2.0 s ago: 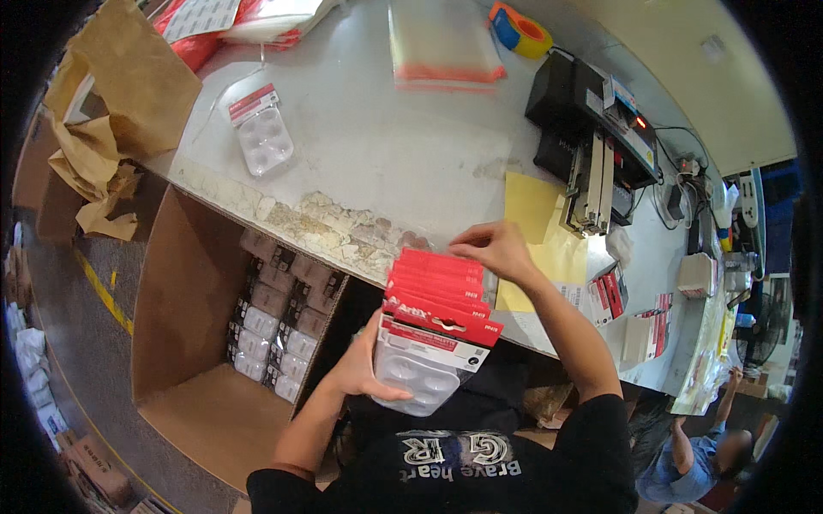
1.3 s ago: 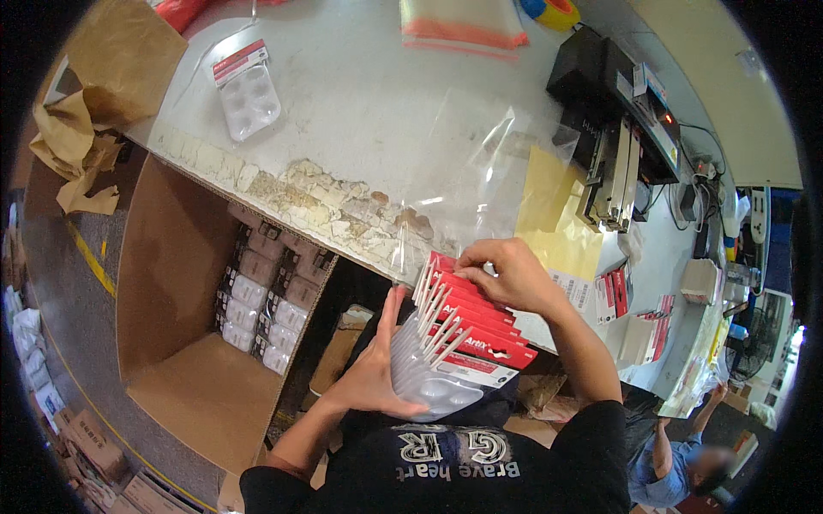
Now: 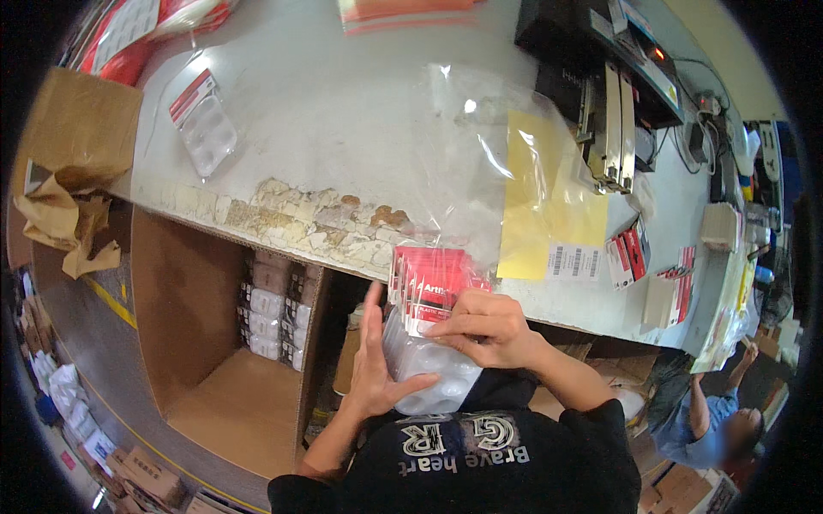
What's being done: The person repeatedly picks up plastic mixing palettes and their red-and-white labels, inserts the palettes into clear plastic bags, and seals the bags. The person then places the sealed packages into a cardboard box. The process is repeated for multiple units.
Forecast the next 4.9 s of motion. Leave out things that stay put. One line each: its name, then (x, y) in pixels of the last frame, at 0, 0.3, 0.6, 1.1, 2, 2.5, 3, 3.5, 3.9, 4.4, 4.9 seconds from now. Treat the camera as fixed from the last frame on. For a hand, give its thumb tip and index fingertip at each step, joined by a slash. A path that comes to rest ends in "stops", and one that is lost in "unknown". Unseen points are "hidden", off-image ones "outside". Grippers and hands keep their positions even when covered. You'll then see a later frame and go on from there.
stack of white palettes with red header cards: (433, 334) (443, 330) (443, 326) (430, 335) (439, 337) (441, 349) (459, 360) (513, 304) (555, 283) (539, 260) (495, 252)
large clear plastic bag: (478, 199) (459, 201) (454, 201) (434, 249) (450, 220) (452, 318) (508, 278) (590, 277) (619, 256) (614, 206) (561, 159)
left hand: (434, 378)/(372, 297) (430, 380)/(401, 316) (425, 370)/(403, 316) (397, 387)/(362, 325) (427, 343)/(382, 288) (437, 361)/(386, 302) (445, 392)/(415, 316) (455, 370)/(397, 274) (500, 346)/(418, 226) (484, 342)/(396, 227) (471, 325)/(388, 229)
right hand: (441, 342)/(434, 331) (444, 348)/(438, 333) (478, 326)/(468, 310) (474, 310)/(489, 296) (465, 356)/(488, 318) (460, 389)/(450, 382) (460, 392)/(453, 346) (505, 333)/(490, 279) (517, 317)/(516, 249) (499, 306)/(496, 243) (541, 288)/(501, 224)

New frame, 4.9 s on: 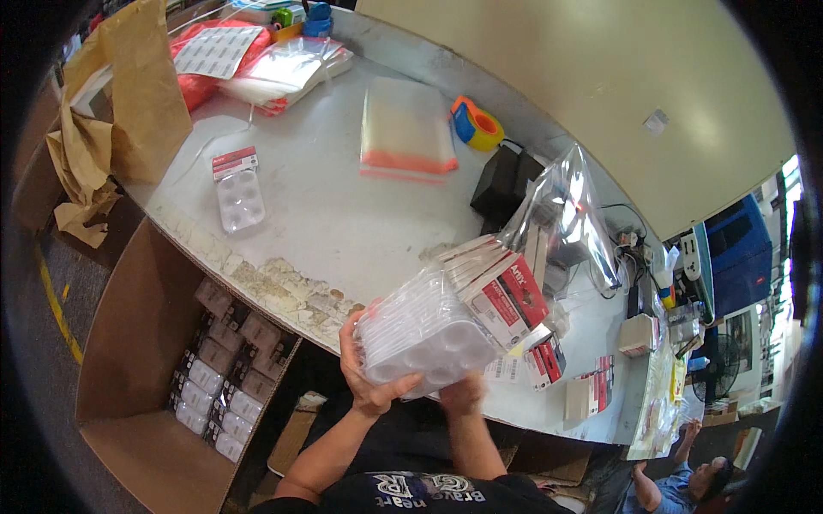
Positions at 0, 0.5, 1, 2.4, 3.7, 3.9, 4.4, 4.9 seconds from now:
stack of white palettes with red header cards: (444, 321) (421, 309) (399, 300) (399, 316) (399, 316) (399, 316) (399, 316) (410, 444)
large clear plastic bag: (489, 283) (447, 274) (390, 304) (386, 326) (379, 333) (384, 335) (387, 340) (409, 442)
left hand: (422, 378)/(369, 312) (401, 367)/(344, 316) (358, 342)/(331, 316) (372, 387)/(340, 367) (331, 402)/(323, 404) (327, 397)/(331, 388) (335, 410)/(339, 404) (330, 435)/(336, 438)
right hand: (471, 359)/(444, 324) (438, 346)/(409, 322) (362, 355)/(368, 327) (425, 388)/(443, 381) (426, 446)/(439, 425) (559, 465)/(563, 466) (442, 408)/(435, 404) (482, 423)/(474, 424)

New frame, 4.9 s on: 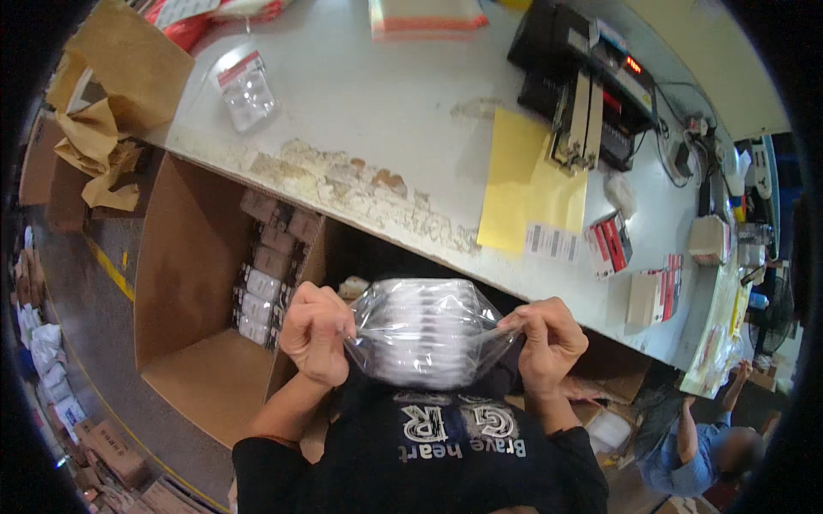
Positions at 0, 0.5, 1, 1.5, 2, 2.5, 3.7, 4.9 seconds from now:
stack of white palettes with red header cards: (424, 332) (419, 329) (417, 277) (414, 143) (414, 143) (414, 143) (413, 142) (268, 252)
large clear plastic bag: (424, 329) (419, 327) (416, 277) (415, 144) (415, 144) (415, 144) (414, 142) (268, 252)
yellow barcode label sheet: (531, 190) (531, 190) (531, 190) (529, 190) (507, 239) (509, 235) (524, 189) (524, 189)
white barcode sticker: (535, 239) (535, 239) (535, 239) (533, 238) (511, 260) (489, 281) (441, 150) hidden
left hand: (324, 319)/(338, 323) (369, 300)/(369, 305) (435, 341)/(385, 237) (483, 260)/(467, 260) (470, 291)/(471, 282) (469, 282)/(468, 280) (431, 201)/(429, 164) (277, 258)/(280, 253)
right hand: (523, 311)/(511, 312) (467, 302)/(465, 308) (429, 322)/(417, 292) (549, 244)/(565, 216) (490, 287)/(488, 264) (489, 280)/(492, 269) (444, 119)/(453, 109) (361, 211)/(354, 168)

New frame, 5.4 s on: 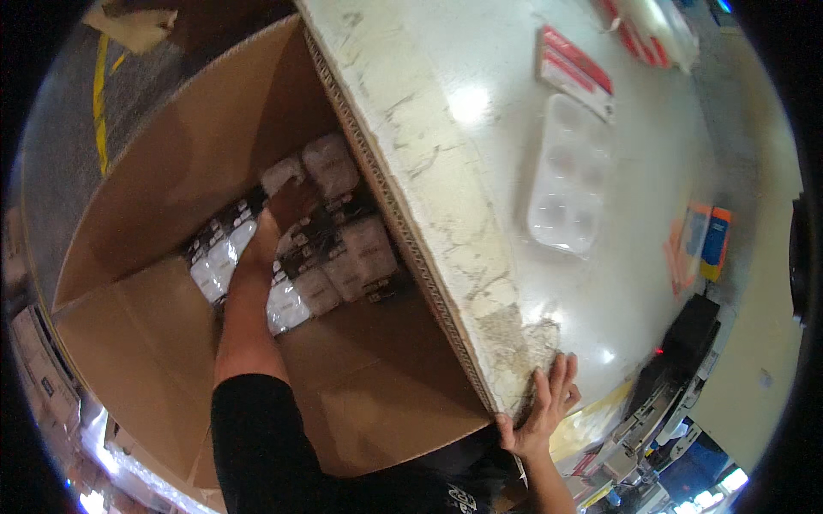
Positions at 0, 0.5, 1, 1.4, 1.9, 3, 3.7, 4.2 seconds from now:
left hand: (303, 210)/(317, 192) (313, 235)/(284, 194) (523, 445)/(555, 429) (561, 455)/(583, 437) (438, 510)/outside (444, 511)/(455, 512) (444, 509)/(453, 512) (435, 511)/(448, 509)
right hand: (495, 411)/(539, 368) (492, 413)/(539, 371) (504, 481)/(531, 479) outside (367, 438)/(357, 439) (380, 431)/(366, 443) (378, 432)/(366, 445) (377, 496)/(373, 493)

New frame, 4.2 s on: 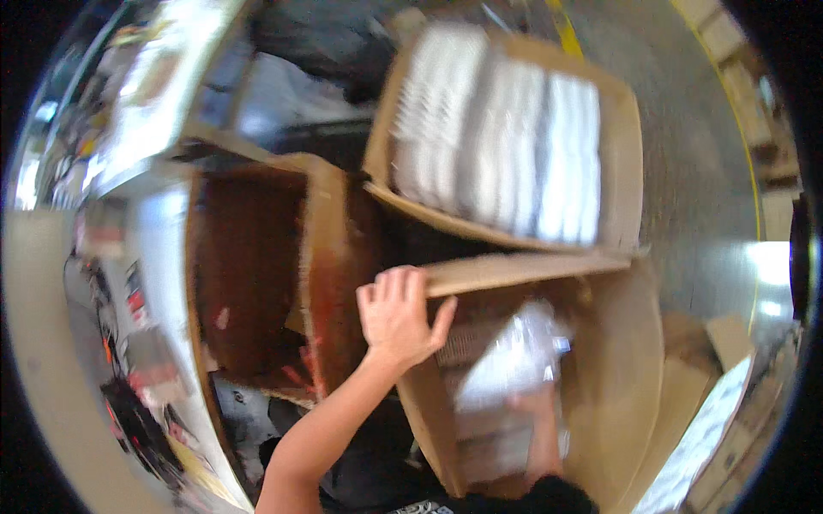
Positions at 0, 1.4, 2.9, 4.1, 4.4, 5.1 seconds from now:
bundle of bagged white palettes: (512, 360) outside (125, 361) stops
red-and-white header card: hidden hidden (193, 402) (161, 419) (188, 419) (189, 415)
left hand: (449, 303)/(422, 278) outside/(268, 506) (219, 503)/(221, 503) outside stops
right hand: (502, 399)/(535, 344) outside/(237, 512) (211, 416)/(171, 381) (172, 427)/(160, 405) (182, 415)/(174, 395) (212, 420)/(173, 394)

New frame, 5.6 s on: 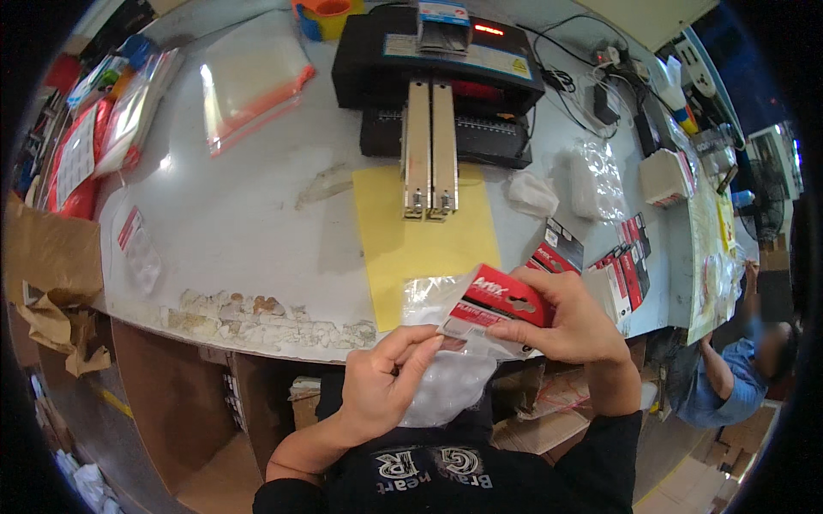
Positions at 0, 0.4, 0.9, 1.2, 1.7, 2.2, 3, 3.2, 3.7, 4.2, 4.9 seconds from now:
white palette in clear sleeve: (444, 385) (436, 389) (412, 374) (407, 372) (415, 317) (389, 312) (306, 272) stops
white palette in clear sleeve: hidden hidden hidden hidden hidden hidden (446, 371) (442, 373) (446, 375) (415, 359) (411, 320)
red-and-white header card: (498, 312) (475, 322) (426, 291) (425, 290) (414, 225) (387, 220) (269, 221) stops
red-and-white header card: (556, 251) (556, 251) (556, 251) (556, 251) (556, 251) (556, 251) (568, 255) (490, 294) (473, 308) (420, 277) (413, 233)
left hand: (432, 343)/(437, 334) (425, 346)/(425, 340) (370, 313)/(382, 323) (365, 307)/(381, 308) (377, 240)/(381, 260) (345, 237)/(355, 243) (426, 327)/(421, 328) (432, 323)/(439, 321) (434, 330)/(435, 331) (369, 301)/(382, 302) (375, 250)/(383, 266)
right hand: (493, 337)/(498, 296) (469, 345)/(472, 314) (477, 328)/(476, 332) (476, 328)/(473, 328) (458, 245)/(452, 257) (503, 238)/(502, 244) (537, 269)/(549, 237) (475, 319)/(487, 276) (460, 330)/(472, 293) (481, 310)/(473, 321) (457, 261)/(454, 273)

